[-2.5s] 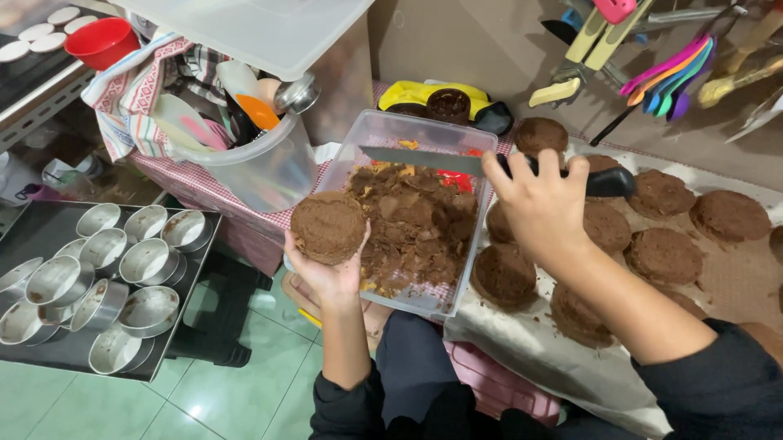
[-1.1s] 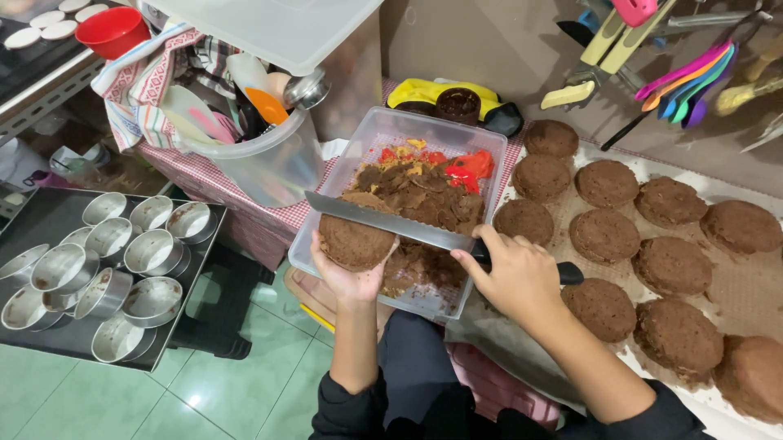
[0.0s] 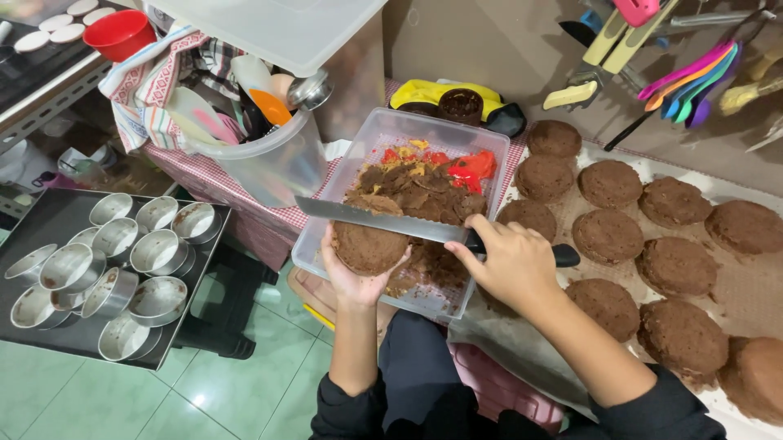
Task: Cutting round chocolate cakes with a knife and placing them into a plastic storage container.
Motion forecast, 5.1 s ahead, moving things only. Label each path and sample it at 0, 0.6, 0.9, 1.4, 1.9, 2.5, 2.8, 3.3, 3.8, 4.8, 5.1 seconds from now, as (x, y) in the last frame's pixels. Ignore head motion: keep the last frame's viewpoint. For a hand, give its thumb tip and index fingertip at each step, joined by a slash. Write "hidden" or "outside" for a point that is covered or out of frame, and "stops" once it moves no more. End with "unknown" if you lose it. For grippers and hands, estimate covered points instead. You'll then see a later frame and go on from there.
long serrated knife with black handle: (434, 231) (431, 219) (432, 216) (447, 203) (408, 238) (427, 224) (411, 222) (433, 265) (419, 243) (442, 228) (438, 233)
round chocolate cake: (369, 237) (367, 237) (370, 235) (371, 227) (364, 223) (351, 219) (371, 221) (370, 217) (378, 220) (323, 224) (363, 190)
left hand: (329, 222)/(365, 211) (326, 217)/(365, 212) (330, 216)/(368, 210) (331, 216)/(361, 204) (321, 231)/(337, 210) (306, 226)/(326, 208) (321, 218)/(349, 200) (322, 211)/(359, 194) (338, 208)/(367, 196) (291, 229)/(307, 213) (353, 187)/(354, 170)
right hand: (455, 247)/(473, 231) (448, 234)/(467, 219) (454, 233)/(471, 219) (466, 216)/(478, 217) (431, 262)/(447, 244) (448, 250)/(462, 242) (428, 243)/(446, 225) (463, 285)/(475, 266) (446, 265)/(460, 248) (463, 253)/(473, 242) (477, 266)/(488, 240)

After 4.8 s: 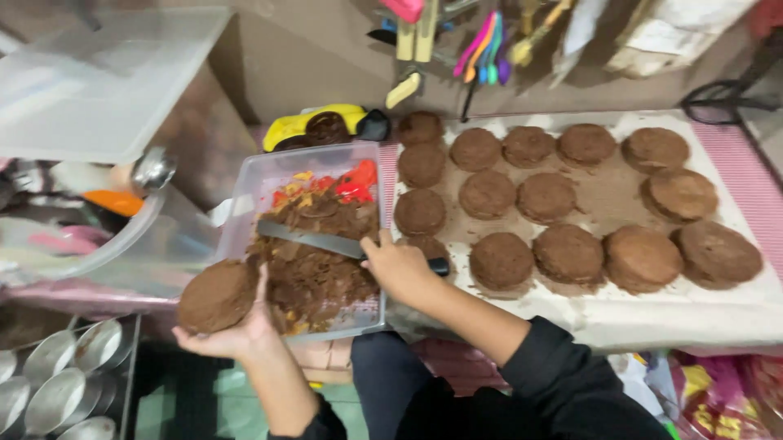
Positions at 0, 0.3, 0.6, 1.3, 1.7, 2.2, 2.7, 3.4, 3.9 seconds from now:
long serrated knife with black handle: (349, 247) (342, 254) (324, 252) (324, 252) (324, 252) (324, 252) (324, 252) (324, 252) (364, 250)
round chocolate cake: (218, 296) (240, 249) (438, 169) (603, 191) stops
round chocolate cake: (642, 257) (642, 257) (642, 257) (642, 257) (642, 257) (627, 258) (640, 259) (605, 211) (286, 247)
left hand: (171, 320)/(193, 294) (209, 256)/(218, 235) (432, 135)/(443, 128) (635, 215)/(651, 173) (648, 226)/(606, 218) (657, 217)/(605, 225) (681, 229)/(630, 233) (576, 196)/(572, 181) (242, 269)/(259, 243)
right hand: (366, 265)/(370, 251) (375, 274)/(377, 245) (545, 260)/(545, 232) (731, 328)/(734, 309) (665, 281)/(674, 271) (658, 280)/(674, 269) (668, 284)/(679, 271) (663, 237)/(654, 214) (390, 268)/(388, 236)

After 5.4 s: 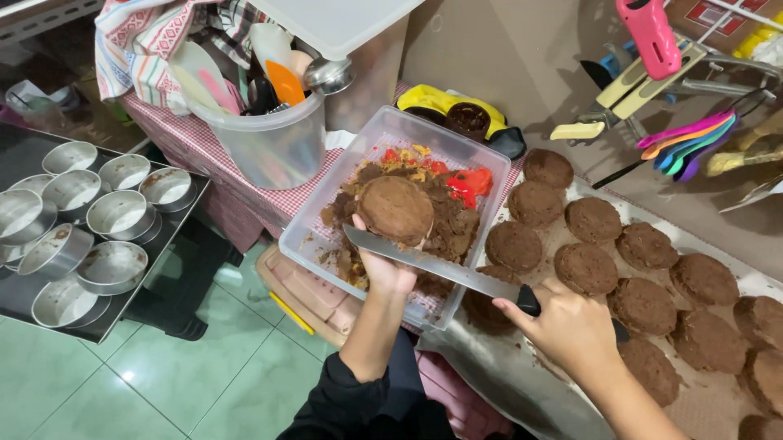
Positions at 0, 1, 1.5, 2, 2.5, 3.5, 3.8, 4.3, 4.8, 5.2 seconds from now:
long serrated knife with black handle: (480, 282) (493, 279) (481, 272) (470, 268) (457, 258) (465, 280) (453, 271) (432, 257) (432, 248) (439, 235)
right hand: (501, 307)/(546, 314) (500, 299)/(549, 295) (491, 291)/(533, 287) (477, 292)/(520, 287) (465, 279)/(511, 284) (478, 304)/(520, 307) (465, 295)/(505, 290) (441, 280)/(479, 276) (442, 271)/(481, 270) (453, 263)/(488, 264)

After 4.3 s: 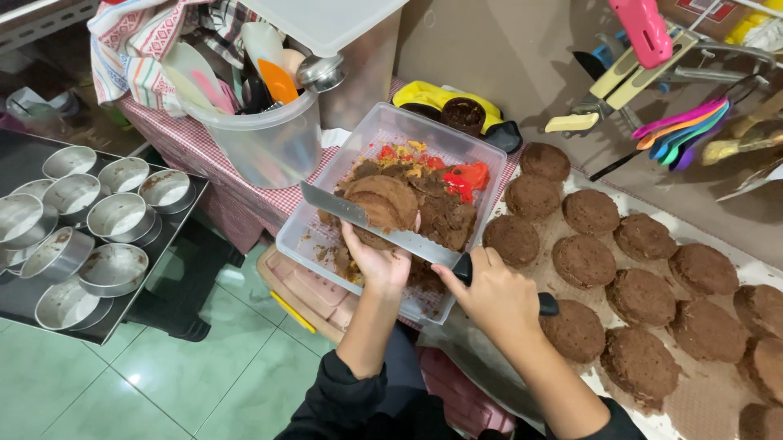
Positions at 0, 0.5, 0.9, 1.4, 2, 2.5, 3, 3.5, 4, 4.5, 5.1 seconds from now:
long serrated knife with black handle: (428, 249) (428, 240) (435, 228) (453, 250) (440, 241) (440, 232) (443, 227) (443, 215) (444, 210) (443, 261) (428, 248)
round chocolate cake: (380, 209) (386, 211) (386, 213) (383, 209) (394, 215) (392, 216) (394, 219) (387, 222) (372, 218) stops
left hand: (343, 213)/(374, 195) (345, 209)/(382, 195) (350, 206)/(381, 197) (337, 206)/(371, 198) (354, 201)/(389, 198) (350, 199)/(396, 201) (355, 196)/(401, 201) (353, 196)/(403, 201) (333, 201)/(375, 197) (337, 210)/(375, 205) (343, 212)/(371, 216)
right hand: (438, 271)/(476, 267) (438, 262)/(477, 261) (449, 254)/(484, 255) (474, 271)/(501, 274) (457, 264)/(491, 260) (458, 256)/(493, 252) (456, 249)/(491, 242) (455, 232)/(482, 231) (463, 206)/(465, 247) (463, 281)/(493, 271) (439, 268)/(476, 263)

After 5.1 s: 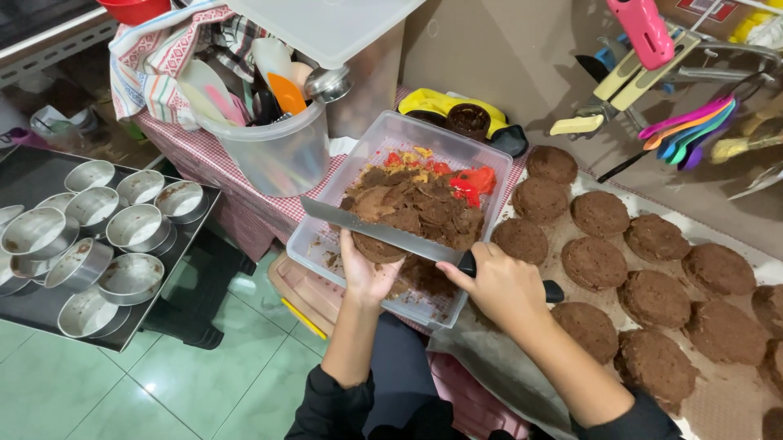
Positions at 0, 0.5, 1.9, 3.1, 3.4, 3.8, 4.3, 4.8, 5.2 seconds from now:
long serrated knife with black handle: (432, 251) (432, 254) (431, 239) (452, 220) (440, 233) stops
round chocolate cake: (382, 225) (376, 227) (378, 221) (361, 225) (368, 226) (425, 232) (409, 231) (401, 221) (375, 238)
left hand: (348, 217)/(376, 221) (344, 222)/(375, 213) (345, 221)/(366, 202) (313, 219)/(353, 195) (341, 203)/(360, 190) (434, 267)/(449, 217) (397, 216)/(402, 193) (340, 225)/(347, 203) (335, 232)/(366, 208)
right hand: (444, 270)/(480, 265) (440, 274)/(478, 272) (435, 258)/(472, 260) (454, 238)/(479, 241) (448, 248)/(472, 236) (457, 216)/(430, 218) (434, 219)/(430, 210) (426, 225)/(426, 202) (452, 239)/(461, 214)

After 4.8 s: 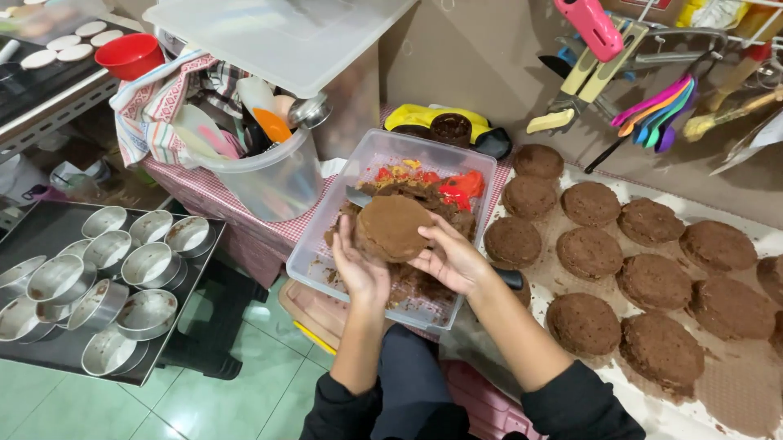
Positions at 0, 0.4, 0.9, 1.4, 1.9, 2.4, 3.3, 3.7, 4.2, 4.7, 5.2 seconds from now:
long serrated knife with black handle: (434, 238) (434, 236) (450, 228) (457, 274) (465, 283) (467, 281) (447, 268) (440, 234) (457, 271) (454, 270) (433, 267)
round chocolate cake: (394, 227) (371, 246) (368, 236) (378, 232) (378, 234) (389, 234) (382, 233) (374, 235) (387, 236) (393, 235) (383, 234)
left hand: (336, 236)/(342, 215) (332, 244)/(361, 218) (322, 235)/(352, 216) (337, 226)/(366, 216) (339, 227)/(368, 214) (351, 217)/(384, 208) (338, 227)/(366, 211) (335, 225)/(368, 218) (348, 221)/(381, 212) (353, 223)/(388, 213) (341, 224)/(374, 210)
right hand: (418, 229)/(416, 207) (444, 240)/(451, 215) (472, 261)/(485, 259) (488, 299)/(506, 289) (485, 305)/(518, 294) (492, 301)/(498, 282) (467, 293)/(481, 273) (455, 249)/(458, 259) (490, 282)/(496, 268) (486, 282)/(491, 266) (462, 285)/(473, 267)

